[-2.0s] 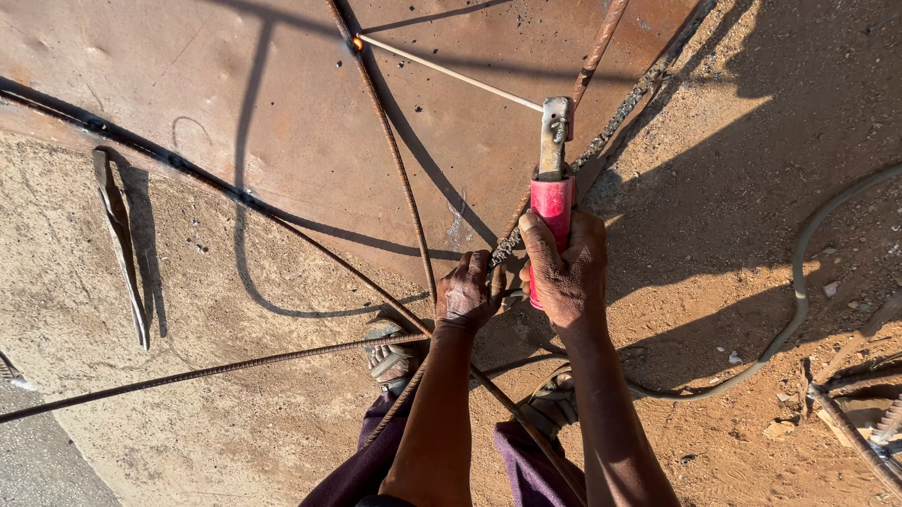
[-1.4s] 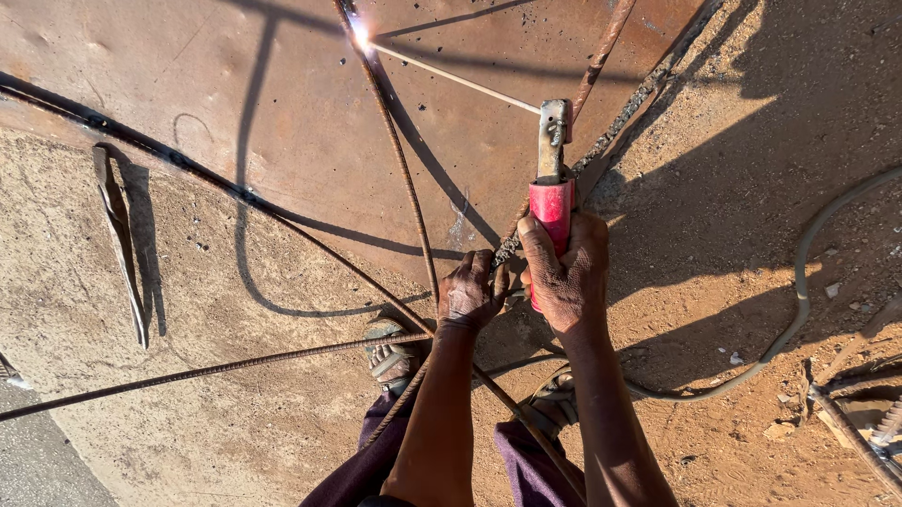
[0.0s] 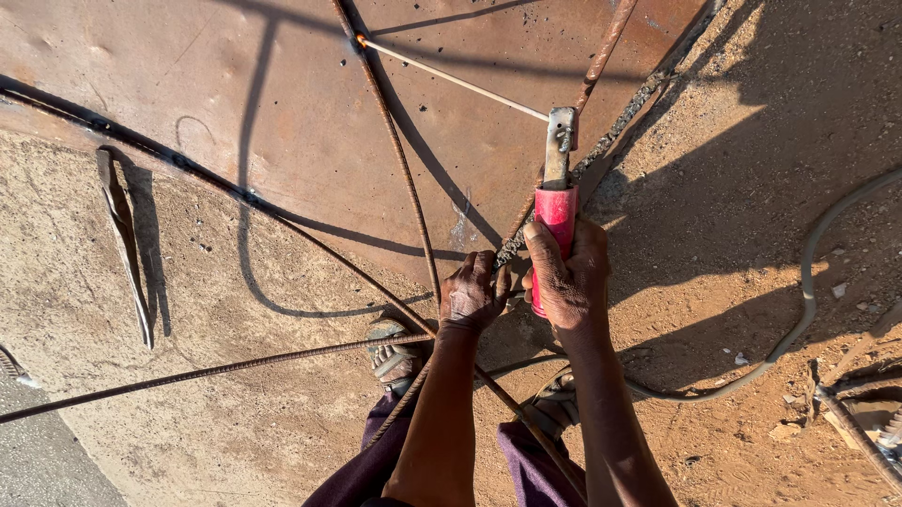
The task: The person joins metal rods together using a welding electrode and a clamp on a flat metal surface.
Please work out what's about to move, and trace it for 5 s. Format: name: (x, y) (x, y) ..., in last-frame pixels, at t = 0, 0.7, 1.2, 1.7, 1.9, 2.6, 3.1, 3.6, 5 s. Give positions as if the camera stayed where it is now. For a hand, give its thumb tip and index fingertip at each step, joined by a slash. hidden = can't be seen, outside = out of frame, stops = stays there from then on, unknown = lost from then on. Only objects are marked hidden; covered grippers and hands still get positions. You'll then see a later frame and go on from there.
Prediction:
left hand: (507, 269)/(493, 255) (505, 272)/(492, 258) (518, 258)/(502, 239) unknown
right hand: (533, 226)/(542, 229) (524, 227)/(537, 229) (474, 294)/(503, 254) (392, 305)/(383, 273) (390, 321)/(378, 287) (390, 343)/(380, 305) (392, 334)/(379, 295) (382, 324)/(369, 284) (367, 316)/(351, 273)

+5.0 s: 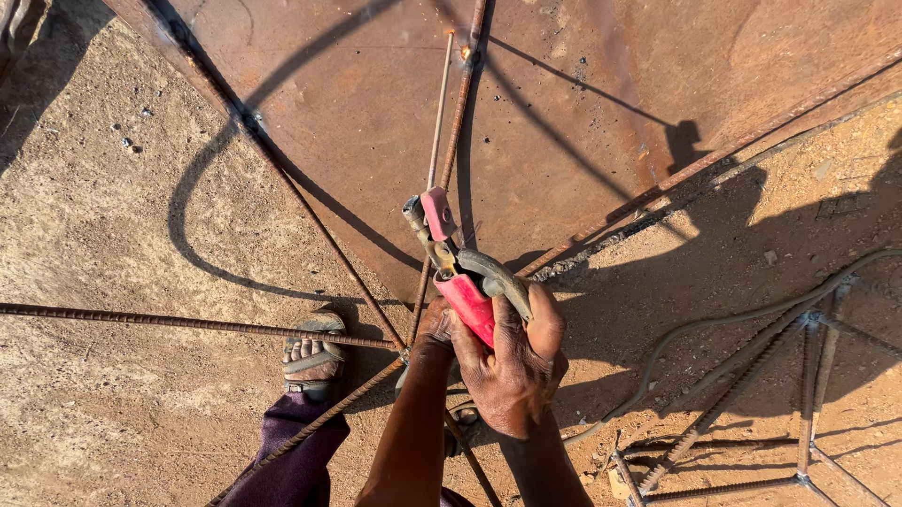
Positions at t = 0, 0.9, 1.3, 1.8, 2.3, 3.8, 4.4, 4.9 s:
right hand: (451, 319)/(497, 281) (457, 311)/(503, 271) (465, 342)/(511, 307) (458, 328)/(502, 289) (450, 322)/(494, 285) (461, 325)/(506, 289) (645, 394)/(628, 378) (623, 492)/(596, 461)

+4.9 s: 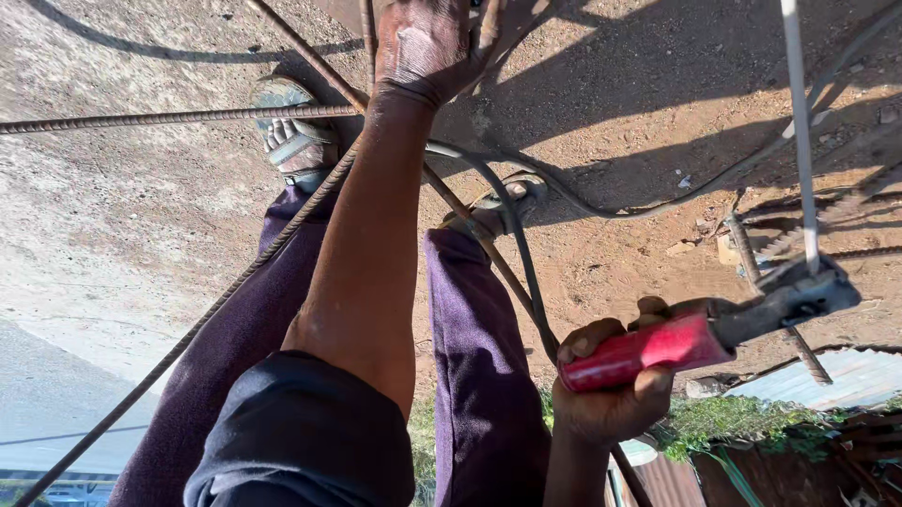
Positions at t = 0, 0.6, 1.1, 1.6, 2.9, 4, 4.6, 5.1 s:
left hand: (493, 20)/outside (451, 32)/outside (341, 196)/(316, 193) (342, 174)/(311, 173) (313, 177)/(290, 179) (302, 177)/(286, 180) (195, 328)/(164, 308) (179, 293)/(181, 294)
right hand: (664, 372)/(648, 307) (597, 351)/(635, 313) (563, 323)/(602, 301) (545, 342)/(575, 287) (523, 324)/(578, 269) (562, 387)/(627, 375) (552, 361)/(624, 344) (555, 277)/(582, 263)

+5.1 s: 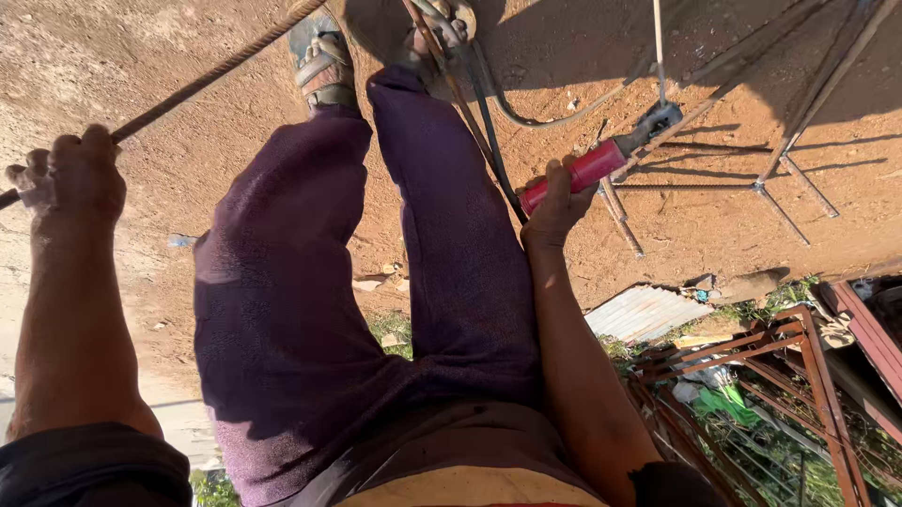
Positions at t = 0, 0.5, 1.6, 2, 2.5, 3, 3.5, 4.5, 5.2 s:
left hand: (106, 151)/(106, 155) (134, 151)/(134, 152) (168, 153)/(167, 160) (164, 154)/(160, 152) (194, 184)/(162, 148) outside outside (552, 22)/(531, 26) (531, 11)/(525, 23)
right hand: (562, 162)/(577, 158) (575, 158)/(586, 150) (554, 158)/(581, 133) (556, 146)/(585, 123) (583, 111)/(615, 92) (606, 117)/(627, 107) (602, 169)/(594, 163) (541, 84)/(542, 75) (536, 83)/(555, 67)

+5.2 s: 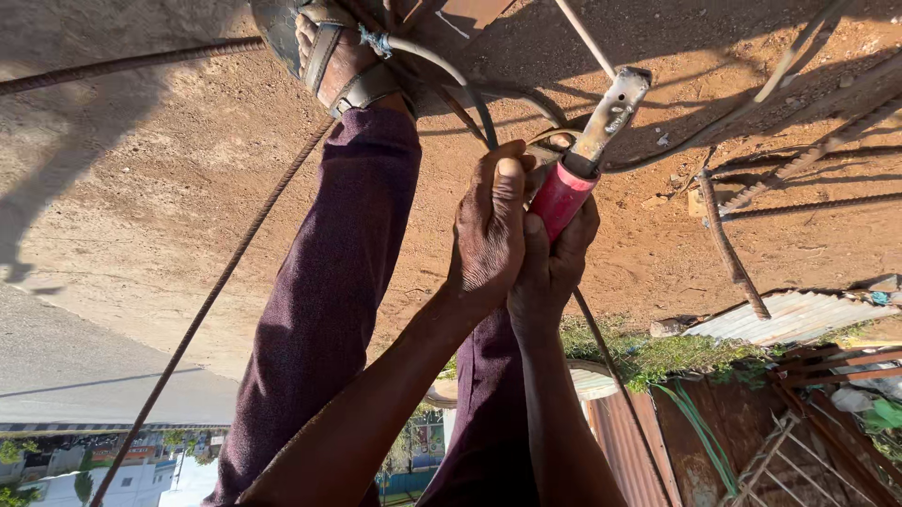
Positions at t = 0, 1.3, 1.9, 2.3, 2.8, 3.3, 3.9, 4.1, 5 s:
left hand: (508, 163)/(521, 144) (578, 209)/(544, 174) (599, 200)/(549, 159) (595, 189)/(550, 150) (649, 226)/(604, 160) (657, 230)/(608, 157) (656, 215)/(598, 151) (659, 216)/(598, 152) (656, 218)/(589, 146)
right hand: (538, 218)/(571, 179) (551, 226)/(536, 232) (563, 229)/(547, 212) (581, 228)/(559, 218) (623, 180)/(595, 177) (626, 171)/(606, 172) (617, 166)/(596, 169) (617, 166)/(595, 173) (616, 161)/(591, 162)

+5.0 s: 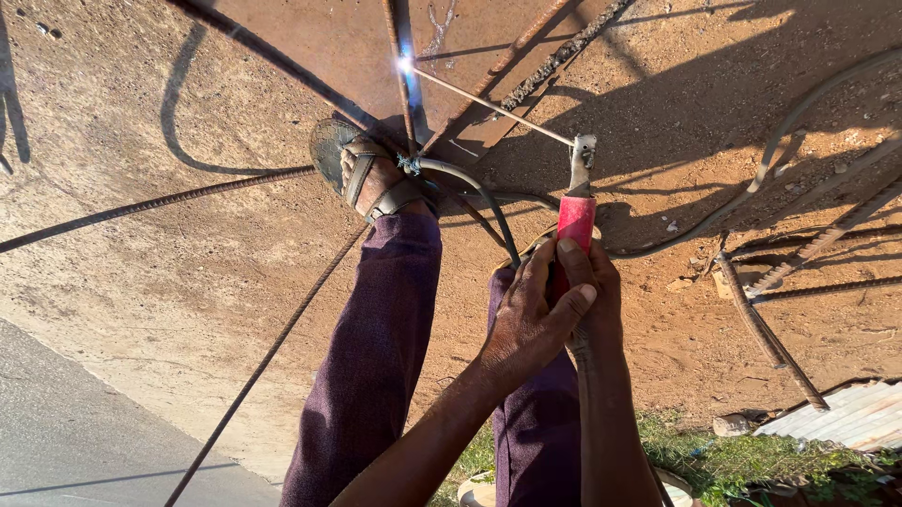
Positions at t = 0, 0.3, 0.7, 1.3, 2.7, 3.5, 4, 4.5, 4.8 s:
left hand: (593, 288)/(548, 236) (594, 288)/(555, 234) (590, 284)/(550, 232) (586, 279)/(551, 232) (587, 283)/(547, 232) (572, 277)/(528, 233) (574, 276)/(528, 233) (573, 283)/(527, 244) (566, 287)/(518, 249)
right hand: (572, 245)/(557, 246) (574, 246)/(559, 251) (564, 245)/(552, 247) (564, 237)/(550, 245) (560, 244)/(553, 247) (543, 240)/(544, 244) (545, 241)/(542, 243) (540, 258)/(543, 254) (533, 264)/(536, 258)

